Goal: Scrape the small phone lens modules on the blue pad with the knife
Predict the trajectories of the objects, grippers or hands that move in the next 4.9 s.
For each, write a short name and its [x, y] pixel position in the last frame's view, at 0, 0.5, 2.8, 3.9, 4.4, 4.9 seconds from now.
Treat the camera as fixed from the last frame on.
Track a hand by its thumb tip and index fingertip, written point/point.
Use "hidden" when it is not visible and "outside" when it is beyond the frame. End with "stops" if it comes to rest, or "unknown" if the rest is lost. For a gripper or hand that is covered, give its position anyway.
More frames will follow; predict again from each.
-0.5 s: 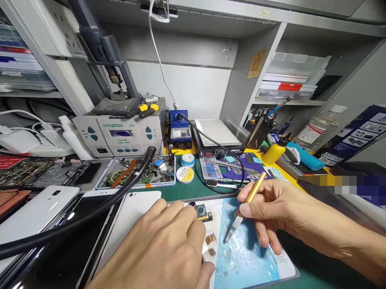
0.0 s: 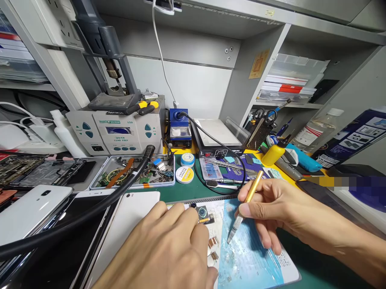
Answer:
gold-handled craft knife: [245, 206] [243, 208] [280, 204] hidden [283, 180] [296, 204]
right hand: [237, 214]/[240, 205] [236, 216]/[237, 206] [272, 215]/[269, 210] unknown

